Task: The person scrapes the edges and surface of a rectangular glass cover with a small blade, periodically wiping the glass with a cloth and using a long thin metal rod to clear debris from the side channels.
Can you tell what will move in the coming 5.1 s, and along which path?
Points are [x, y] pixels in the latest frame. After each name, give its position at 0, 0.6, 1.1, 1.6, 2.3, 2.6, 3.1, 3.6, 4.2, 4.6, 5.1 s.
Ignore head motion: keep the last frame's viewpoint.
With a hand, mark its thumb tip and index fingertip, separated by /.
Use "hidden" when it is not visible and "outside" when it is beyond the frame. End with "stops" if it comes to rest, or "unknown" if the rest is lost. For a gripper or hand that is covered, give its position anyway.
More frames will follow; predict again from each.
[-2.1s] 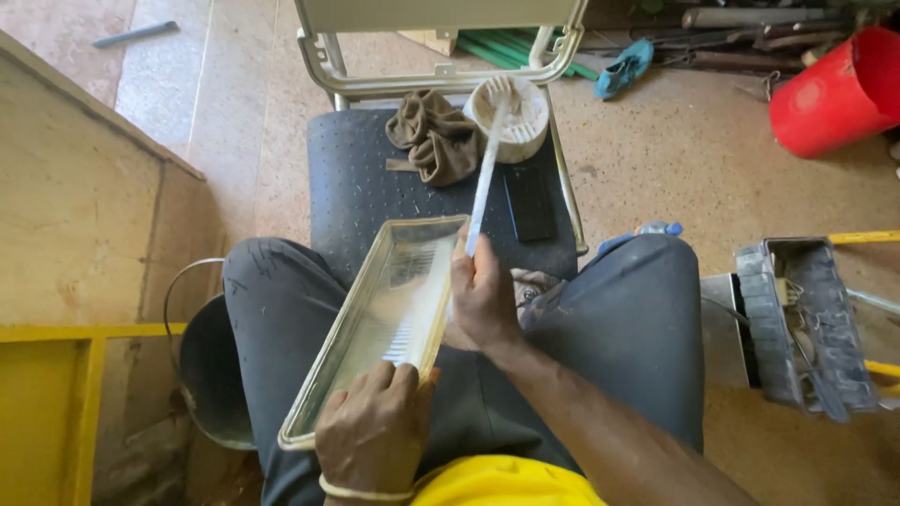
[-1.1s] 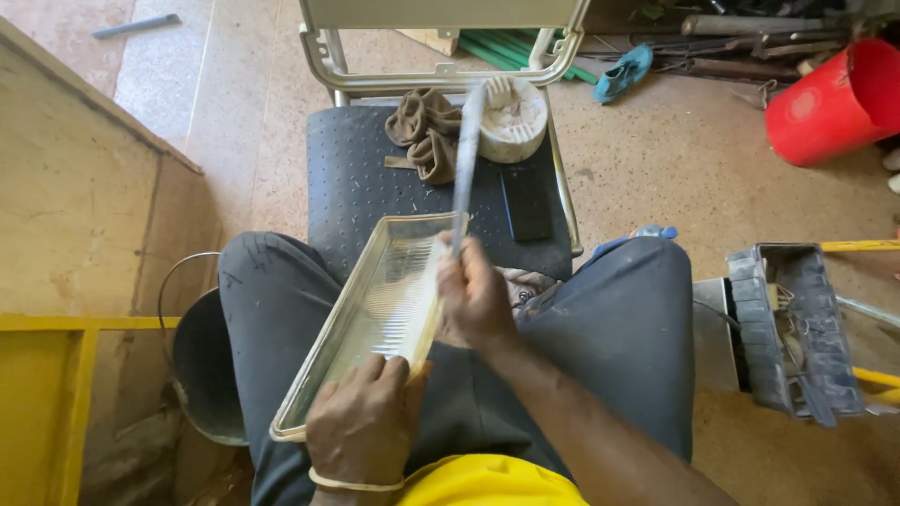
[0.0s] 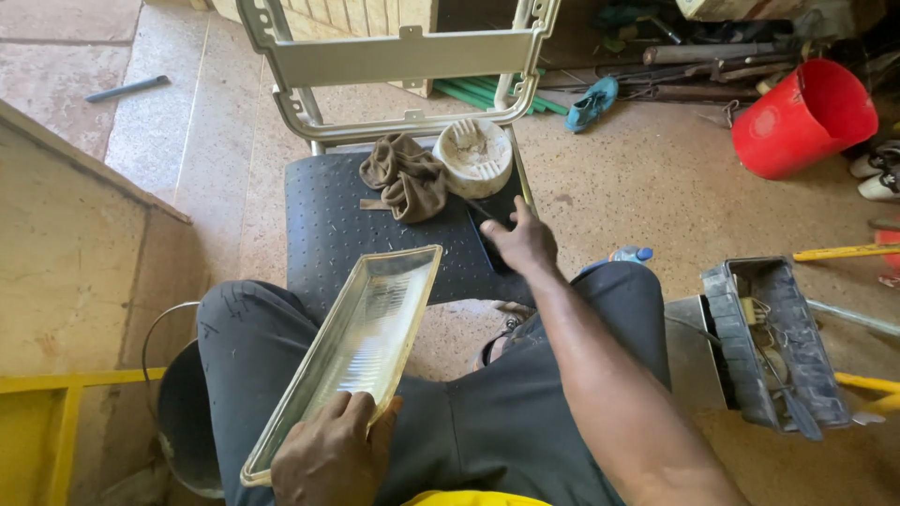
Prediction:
rectangular clear glass cover: [352, 356] [343, 349] [339, 350] [339, 350] [337, 347] [336, 346] [338, 334] [340, 339] [347, 342] stops
long thin metal hacksaw blade: [485, 215] [510, 178] [517, 188] [456, 202] [508, 175] [494, 186] [590, 162] [506, 219] [481, 235] [458, 261] [458, 246]
left hand: [402, 405]/[367, 407] [386, 389]/[354, 402] [384, 389]/[352, 395] [389, 394]/[354, 406] [377, 387]/[346, 401] [375, 386]/[344, 391] [361, 373]/[331, 401] [383, 381]/[352, 398] [400, 382]/[371, 390] [403, 388]/[377, 397] [402, 388]/[377, 403]
right hand: [485, 219]/[521, 195] [524, 233]/[503, 233] [493, 234]/[512, 207] [468, 234]/[504, 188] [522, 230]/[505, 229] [511, 238]/[499, 242] [543, 205]/[526, 197] [473, 246]/[445, 276] [426, 280]/[409, 312] [412, 296]/[400, 286] [404, 296]/[392, 291]

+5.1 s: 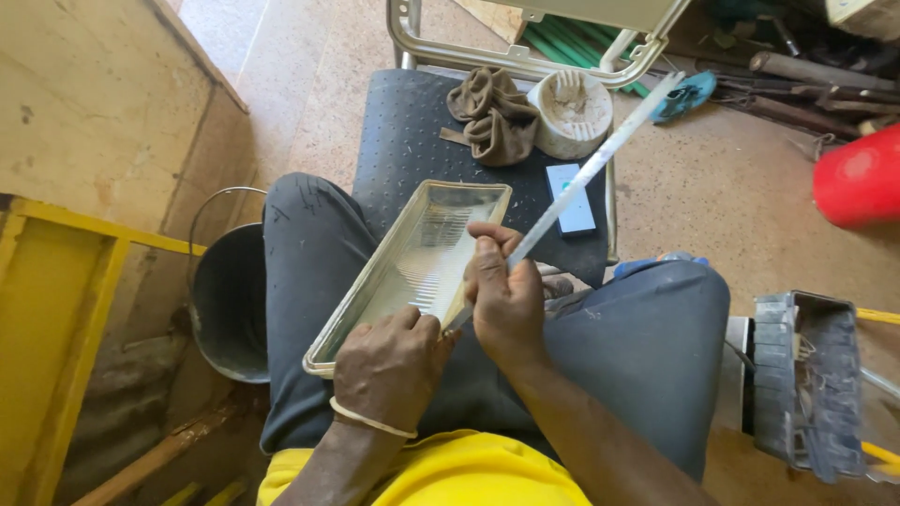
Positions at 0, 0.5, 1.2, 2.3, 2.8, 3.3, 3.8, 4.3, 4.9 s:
rectangular clear glass cover: [411, 273] [413, 286] [397, 252] [377, 260] [388, 257] [404, 259] stops
long thin metal hacksaw blade: [562, 201] [570, 225] [586, 188] [665, 257] [632, 260] [627, 265] [616, 267] [608, 268] [628, 264]
left hand: [458, 330]/[429, 338] [441, 328]/[389, 339] [400, 285]/[344, 297] [392, 278]/[373, 272] [419, 285]/[355, 284] [416, 289]/[364, 283] [414, 291]/[363, 286] [418, 293]/[359, 286] [418, 293]/[355, 287]
right hand: [492, 238]/[475, 230] [553, 215]/[541, 227] [579, 216]/[570, 195] [619, 236]/[616, 241] [589, 249]/[571, 239] [566, 260]/[552, 251] [545, 274]/[532, 270] [541, 273]/[527, 265] [560, 272]/[544, 269]

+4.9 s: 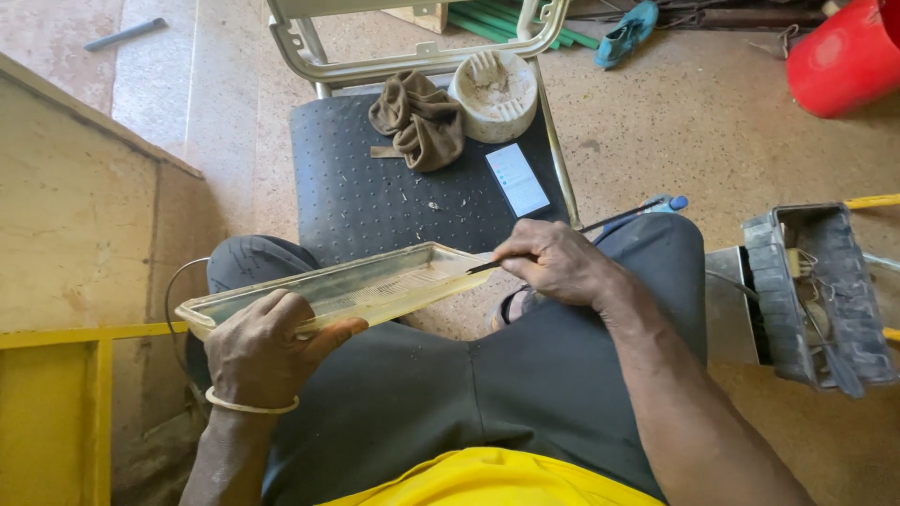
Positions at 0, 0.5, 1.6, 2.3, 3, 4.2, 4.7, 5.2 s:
rectangular clear glass cover: [340, 291] [336, 291] [335, 291] [332, 290] [332, 293] [280, 311] [294, 321] [303, 312]
long thin metal hacksaw blade: [567, 236] [557, 235] [526, 247] [510, 261] [478, 272] [605, 276] [566, 253] [550, 223]
left hand: [362, 324]/[295, 336] [360, 326]/[295, 339] [359, 322]/[304, 324] [366, 320]/[310, 323] [369, 323]/[313, 324] [339, 320]/[279, 366] [371, 322]/[332, 335] [370, 328]/[334, 349]
right hand: [501, 262]/[488, 262] [492, 263]/[477, 265] [450, 275]/[433, 267] [444, 281]/[428, 273] [415, 293]/[398, 281] [513, 242]/[515, 244] [461, 225]/[453, 218] [456, 215]/[447, 210]

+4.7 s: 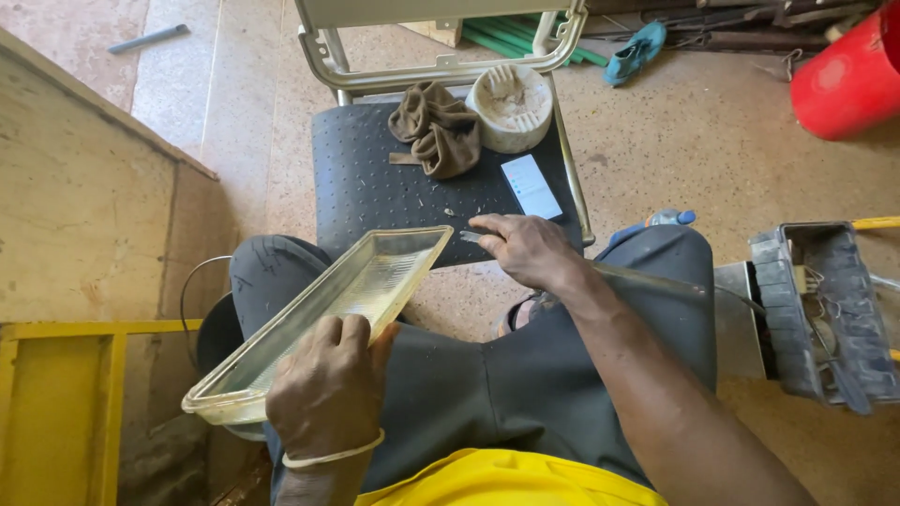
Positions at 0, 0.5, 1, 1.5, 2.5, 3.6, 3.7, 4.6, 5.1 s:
rectangular clear glass cover: [323, 320] [331, 313] [327, 310] [325, 309] [324, 300] [327, 301] [328, 301] [324, 302] [317, 302]
long thin metal hacksaw blade: [584, 264] [567, 235] [559, 225] [558, 226] [540, 218] [548, 250] [545, 232] [519, 268] [503, 311]
right hand: [482, 234]/[473, 227] [475, 224]/[466, 220] [472, 223]/[460, 219] [470, 229]/[457, 225] [446, 250]/[438, 250] [451, 245]/[440, 243] [452, 246]/[440, 243] [417, 277]/[427, 274] [398, 310]/[397, 299]

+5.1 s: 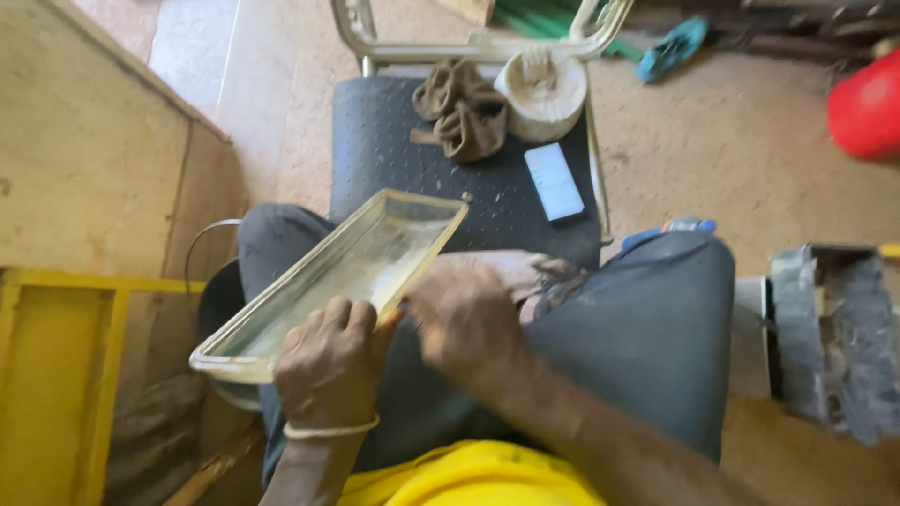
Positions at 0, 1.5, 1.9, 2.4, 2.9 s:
right hand: [415, 301]/[415, 289] [414, 301]/[419, 285] [412, 297]/[413, 285] [412, 299]/[414, 285] [421, 282]/[421, 263]

